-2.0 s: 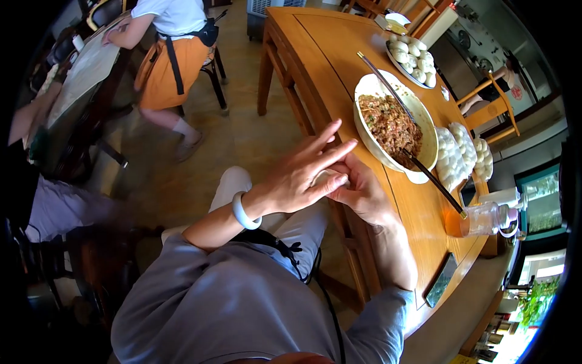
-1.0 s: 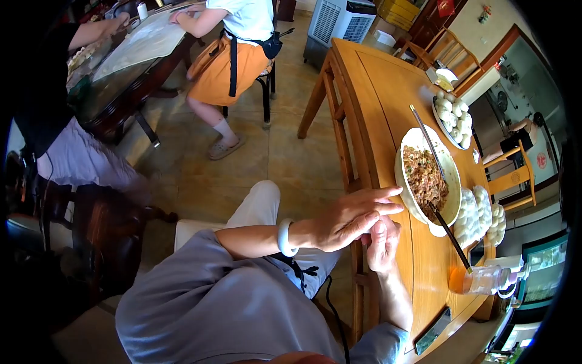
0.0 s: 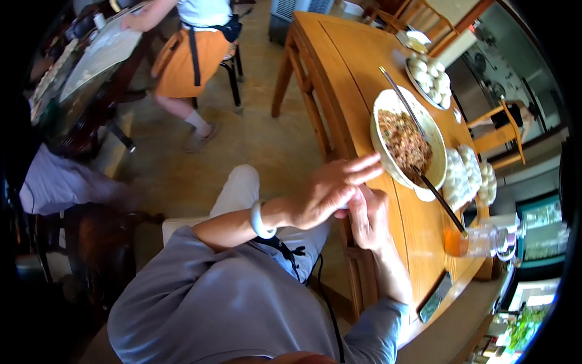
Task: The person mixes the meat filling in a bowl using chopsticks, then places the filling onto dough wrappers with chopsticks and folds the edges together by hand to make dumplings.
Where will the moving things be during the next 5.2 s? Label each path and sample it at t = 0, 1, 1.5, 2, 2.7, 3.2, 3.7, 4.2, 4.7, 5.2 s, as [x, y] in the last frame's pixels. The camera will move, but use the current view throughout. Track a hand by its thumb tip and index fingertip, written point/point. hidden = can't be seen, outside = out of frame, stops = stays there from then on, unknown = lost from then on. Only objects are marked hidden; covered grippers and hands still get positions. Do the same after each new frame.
folded white dumpling: hidden [322, 166] [223, 137] [111, 102] [91, 71] [89, 72] stops
left hand: [350, 192]/[376, 165] [311, 138]/[344, 156] [210, 126]/[227, 130] [106, 100]/[109, 96] [86, 66]/[88, 68] [90, 65]/[91, 65] [91, 66]/[91, 67] [102, 61]/[101, 63] [106, 59]/[100, 65] [107, 63]/[98, 65]
right hand: [357, 189]/[342, 197] [346, 171]/[348, 160] [331, 176]/[328, 169] [342, 168]/[341, 157] [331, 149]/[331, 138] [325, 145]/[325, 134] stops

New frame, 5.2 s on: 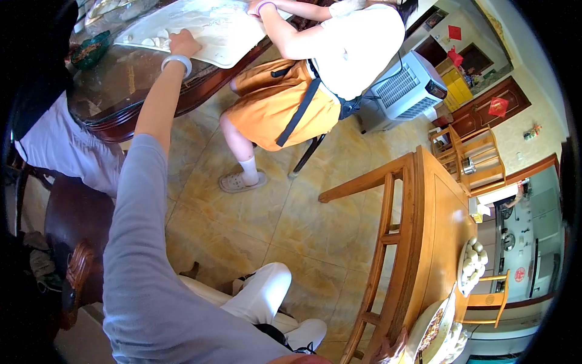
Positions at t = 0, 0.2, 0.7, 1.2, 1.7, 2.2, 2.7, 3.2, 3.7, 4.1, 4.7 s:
round white dough wrapper: hidden hidden hidden [318, 237] outside outside outside outside outside [390, 362] [387, 361]
pair of dark wooden chopsticks: [421, 363] [421, 363] [421, 363] [421, 363] [421, 363] [421, 363] [421, 363] [422, 362] [442, 361] [437, 332] [436, 335]
left hand: [199, 45]/[185, 37] [198, 47]/[183, 41] [200, 35]/[193, 29] [310, 234]/[326, 203] outside/[377, 348] outside outside outside outside/[397, 358] [389, 363]/[397, 354] [387, 362]/[394, 354]
right hand: [385, 334]/[390, 328] [386, 335]/[389, 330] [386, 340]/[390, 335] [382, 343]/[389, 337] outside/[367, 362] outside outside outside outside [447, 352]/[445, 348] [447, 358]/[447, 352]

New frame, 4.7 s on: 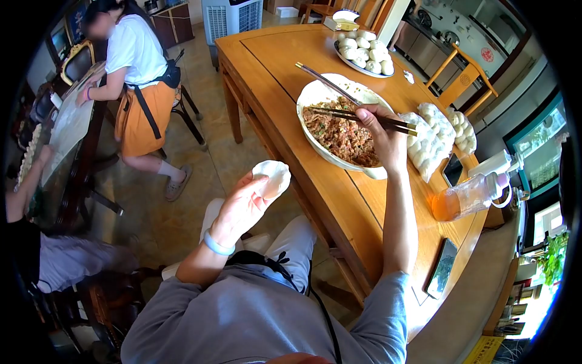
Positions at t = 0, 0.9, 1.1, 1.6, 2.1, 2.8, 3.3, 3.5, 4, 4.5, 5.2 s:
round white dough wrapper: [271, 178] [269, 182] [270, 180] [282, 140] [279, 139] [281, 121] [280, 127] [281, 126] [288, 123] [301, 131] [302, 141]
pair of dark wooden chopsticks: [362, 119] [360, 121] [365, 120] [394, 120] [364, 121] [383, 121] [368, 122] [370, 123] [383, 117] [372, 127] [374, 128]
left hand: [263, 178]/[272, 166] [260, 182]/[269, 170] [261, 180]/[268, 168] [269, 135]/[282, 130] [272, 143]/[281, 130] [274, 114]/[287, 108] [271, 121]/[282, 114] [270, 121]/[281, 115] [280, 115]/[292, 110] [288, 123]/[306, 120] [289, 130]/[308, 128]
right hand: [359, 112]/[359, 111] [356, 112]/[354, 116] [367, 110]/[361, 113] [406, 110]/[395, 111] [370, 110]/[362, 113] [402, 111]/[391, 114] [378, 110]/[366, 115] [386, 111]/[373, 115] [410, 109]/[397, 112] [400, 111]/[384, 112] [409, 110]/[390, 114]

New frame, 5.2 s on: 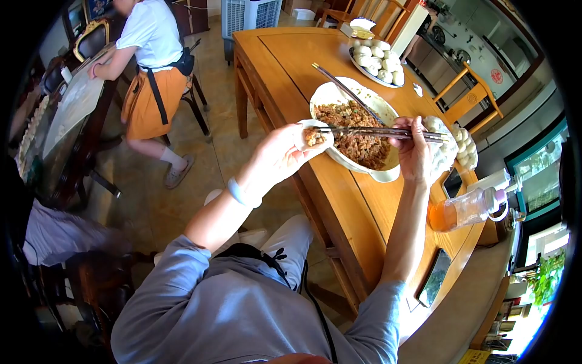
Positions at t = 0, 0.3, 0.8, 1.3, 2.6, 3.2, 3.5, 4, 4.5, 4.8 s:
round white dough wrapper: [314, 136] [314, 136] [306, 140] [285, 152] [279, 186] [273, 196] [269, 191] [274, 193] stops
pair of dark wooden chopsticks: [382, 133] [376, 135] [396, 131] [404, 149] [380, 175] stops
left hand: [302, 124]/[320, 125] [301, 124]/[321, 127] [293, 128]/[312, 129] [271, 141]/[288, 141] [269, 174]/[291, 176] [271, 187]/[285, 186] [274, 187]/[289, 186] [276, 188]/[293, 174] [275, 187]/[292, 177] [272, 192]/[292, 184]
right hand: [418, 118]/[399, 120] [416, 118]/[397, 119] [437, 120]/[423, 119] [413, 131]/[407, 136] [294, 204]/[286, 198] [290, 193]/[286, 187] [282, 192]/[279, 186] [287, 192]/[285, 186] stops

